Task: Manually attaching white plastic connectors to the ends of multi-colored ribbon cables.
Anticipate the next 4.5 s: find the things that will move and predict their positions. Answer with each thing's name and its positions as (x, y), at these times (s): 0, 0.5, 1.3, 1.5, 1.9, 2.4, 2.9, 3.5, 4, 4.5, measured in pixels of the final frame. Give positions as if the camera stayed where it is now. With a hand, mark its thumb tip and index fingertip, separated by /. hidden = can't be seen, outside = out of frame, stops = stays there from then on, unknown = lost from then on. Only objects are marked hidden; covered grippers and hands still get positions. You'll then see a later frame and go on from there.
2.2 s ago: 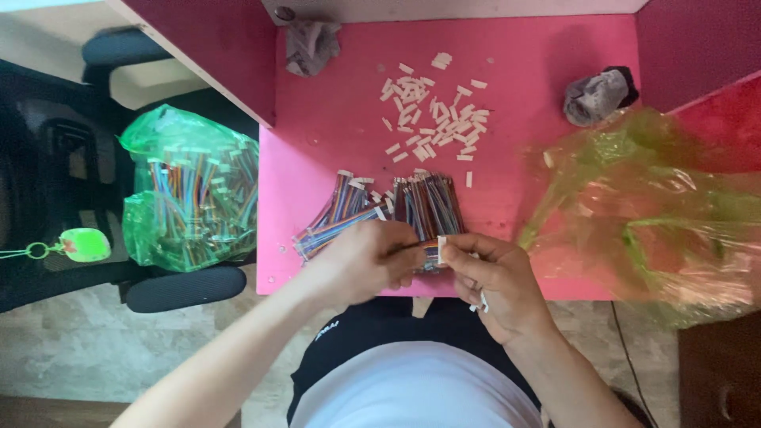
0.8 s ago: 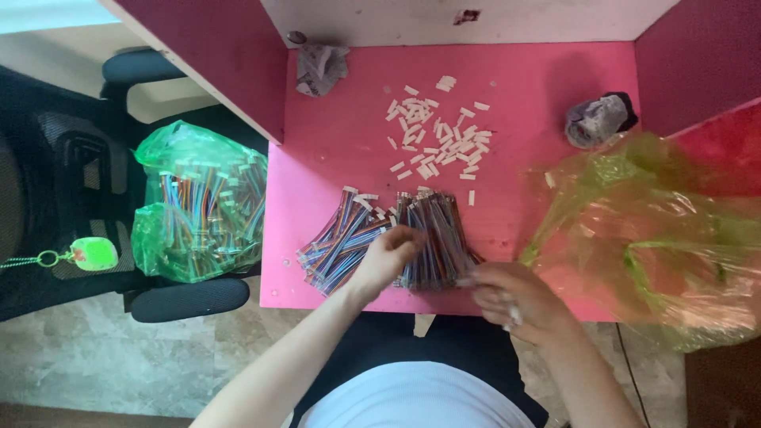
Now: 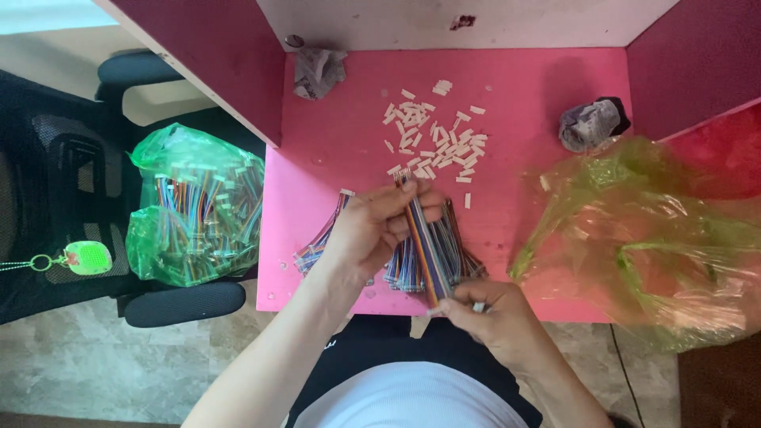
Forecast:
multi-colored ribbon cable: (423, 246) (417, 309) (414, 307) (413, 310) (414, 309) (405, 301) (403, 309) (402, 305) (386, 298) (389, 300)
handful of white plastic connectors: (480, 309) (506, 309) (497, 317) (494, 315) (494, 318) (491, 316) (496, 307) (502, 322) (509, 318) (510, 320)
white plastic connector: hidden hidden hidden hidden hidden hidden (462, 260) (459, 277) (455, 288) (458, 289)
left hand: (404, 184)/(424, 185) (454, 274)/(461, 278) (453, 276)/(457, 282) (453, 277)/(459, 282) (453, 277)/(459, 284) (444, 264)/(453, 275) (437, 283)/(447, 294) (442, 282)/(452, 290) (434, 294)/(432, 304) (439, 297)/(434, 309)
right hand: (444, 303)/(445, 314) (472, 243)/(471, 271) (471, 245)/(462, 268) (474, 248)/(462, 269) (478, 248)/(456, 266) (477, 252)/(464, 268) (478, 264)/(460, 253) (470, 278)/(451, 271) (473, 290)/(458, 282) (474, 289)/(459, 281)

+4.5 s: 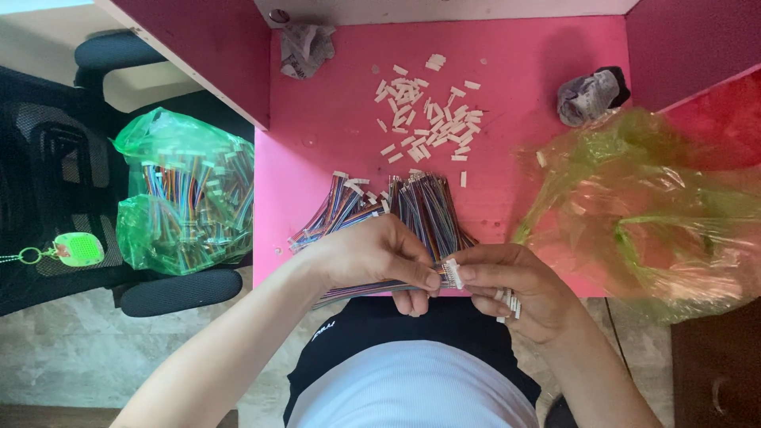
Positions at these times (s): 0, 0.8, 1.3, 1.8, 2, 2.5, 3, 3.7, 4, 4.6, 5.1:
multi-colored ribbon cable: (383, 287) (383, 280) (395, 271) (361, 249) (346, 237) (345, 246) (345, 246) (345, 246) hidden hidden hidden
multi-colored ribbon cable: hidden hidden hidden hidden hidden (457, 221) (458, 228) (445, 209) (440, 210) (420, 258) (413, 299)
handful of white plastic connectors: (508, 303) (493, 305) (486, 312) (492, 288) (496, 294) (505, 309) (518, 328) hidden hidden hidden hidden
white plastic connector: (454, 273) (449, 261) (450, 258) (423, 231) (376, 210) (376, 219) (376, 219) (376, 219) hidden hidden hidden
left hand: (436, 282)/(430, 294) (441, 275)/(436, 285) (442, 270)/(427, 284) (408, 243)/(411, 241) (357, 201)/(351, 190) (443, 250)/(441, 244) (428, 214)/(461, 229) (457, 253)/(469, 248) (448, 233)/(459, 239) (436, 202)/(447, 205) (457, 256)/(462, 263)
right hand: (472, 273)/(456, 264) (454, 264)/(448, 257) (455, 267)/(449, 258) (461, 236)/(455, 237) (462, 239)/(467, 242) (483, 250)/(480, 257) (496, 267)/(492, 289) (457, 277)/(460, 284) (460, 275)/(460, 281) (462, 269)/(460, 287) (470, 223)/(460, 250)

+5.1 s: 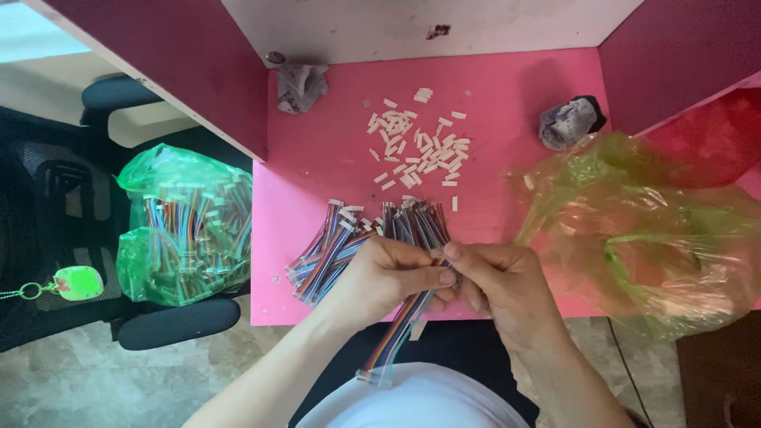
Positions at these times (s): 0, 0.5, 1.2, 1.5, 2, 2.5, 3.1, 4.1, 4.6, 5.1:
multi-colored ribbon cable: (405, 319) (404, 308) (388, 319) (388, 320) (387, 337) (373, 313) (374, 302) (374, 298) (374, 304) (375, 296)
handful of white plastic connectors: hidden (478, 318) (475, 298) (470, 299) (479, 323) (499, 324) (504, 316) (504, 321) (483, 290) (479, 282)
white plastic connector: hidden hidden hidden (437, 267) (432, 293) (442, 295) (447, 287) (445, 283) (439, 276) (436, 276)
left hand: (446, 275)/(452, 281) (439, 264)/(447, 274) (428, 287)/(437, 298) (428, 291)/(438, 298) (432, 321)/(439, 329) (422, 302)/(423, 313) (427, 291)/(420, 307) (430, 289)/(425, 305) (433, 289)/(426, 304) (427, 290)/(418, 305)
right hand: (458, 242)/(449, 269) (457, 243)/(437, 254) (459, 258)/(440, 250) (451, 260)/(437, 260) (442, 288)/(428, 280) (457, 295)/(436, 290) (463, 284)/(443, 279) (458, 286)/(445, 279) (445, 285)/(440, 280) (438, 286)/(434, 278)

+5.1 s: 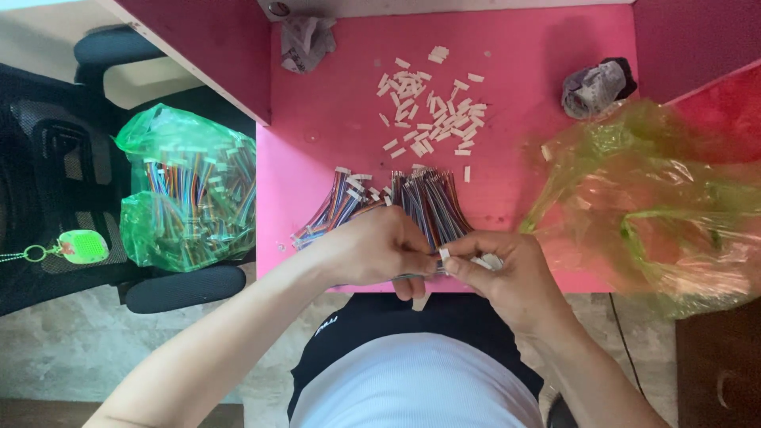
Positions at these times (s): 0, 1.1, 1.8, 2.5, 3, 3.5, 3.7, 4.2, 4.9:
multi-colored ribbon cable: (380, 273) (350, 244) (347, 239) hidden hidden hidden hidden hidden hidden
multi-colored ribbon cable: hidden hidden (475, 212) (436, 216) (420, 268) (424, 298) (425, 297) (417, 294) (404, 287)
handful of white plastic connectors: (489, 263) hidden (526, 278) (494, 286) (502, 286) (512, 287) (505, 288) (506, 296) (499, 280)
white plastic connector: (445, 256) (380, 221) (379, 217) hidden hidden hidden hidden hidden hidden
left hand: (435, 269)/(424, 284) (353, 200)/(347, 191) (449, 256)/(450, 258) (432, 198)/(447, 200) (435, 197)/(451, 198) (466, 253)/(471, 261) (462, 253)/(470, 255) (462, 245)/(469, 255) (440, 250)/(452, 255)
right hand: (445, 265)/(442, 257) (455, 262)/(471, 255) (500, 246)/(503, 255) (455, 277)/(458, 282) (465, 274)/(453, 279) (487, 223)/(464, 241) (487, 221)/(469, 241) (481, 225)/(455, 234) (481, 247)/(460, 223)

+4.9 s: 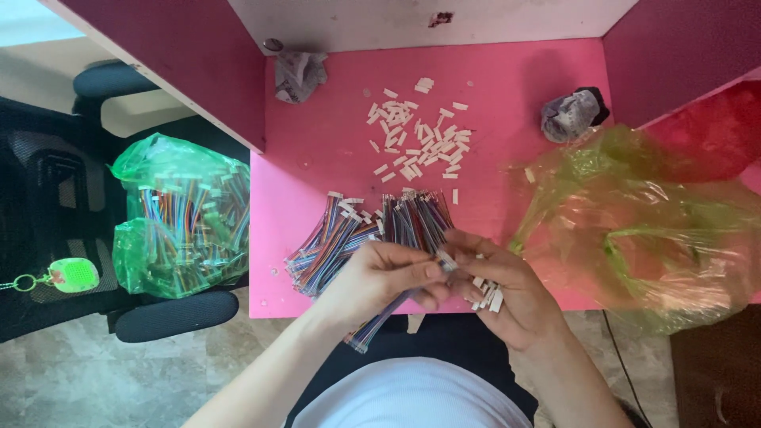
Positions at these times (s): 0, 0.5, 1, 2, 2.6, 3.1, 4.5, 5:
multi-colored ribbon cable: (396, 304) (395, 311) (389, 303) (378, 292) (378, 292) (382, 287) (345, 264) (340, 263)
handful of white plastic connectors: (489, 295) (480, 294) (480, 309) (506, 309) (491, 272) (484, 279) hidden (499, 315)
white plastic connector: hidden (448, 255) (444, 267) (451, 271) (448, 268) (444, 274) (373, 239) (370, 240)
left hand: (430, 267)/(442, 272) (431, 280)/(443, 290) (429, 275)/(441, 284) (433, 281)/(426, 293) (435, 281)/(429, 291) (433, 282)/(432, 295) (360, 217)/(351, 200) (450, 257)/(470, 252)
right hand: (470, 263)/(449, 240) (465, 260)/(448, 246) (456, 268)/(438, 261) (465, 272)/(447, 259) (456, 272)/(447, 260) (450, 278)/(444, 268) (470, 261)/(478, 248) (482, 263)/(474, 271)

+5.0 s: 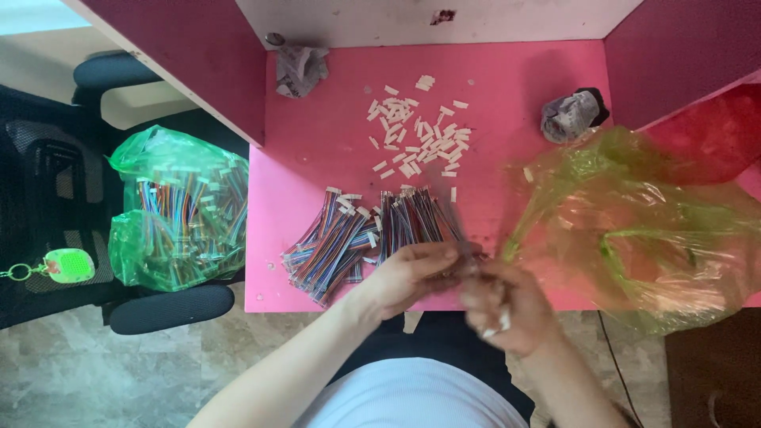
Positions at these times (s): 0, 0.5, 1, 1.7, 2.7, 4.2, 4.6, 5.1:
multi-colored ribbon cable: (457, 232) (450, 204) (412, 244) (406, 308) (394, 292) (376, 283) (375, 280) (374, 271)
handful of white plastic connectors: (499, 316) hidden hidden (486, 302) (473, 289) (475, 284) (478, 280) (479, 277)
left hand: (451, 257)/(472, 253) (446, 262)/(456, 269) (399, 193)/(416, 194) (440, 263)/(449, 270) (430, 250)/(440, 256) (425, 274)/(426, 283) (426, 272)/(427, 281) (429, 264)/(427, 273)
right hand: (483, 264)/(475, 271) (458, 268)/(453, 277) (437, 293)/(439, 307) (462, 235)/(450, 256) (466, 226)/(441, 241) (458, 262)/(436, 252) (464, 260)/(443, 250) (463, 252)/(442, 243)

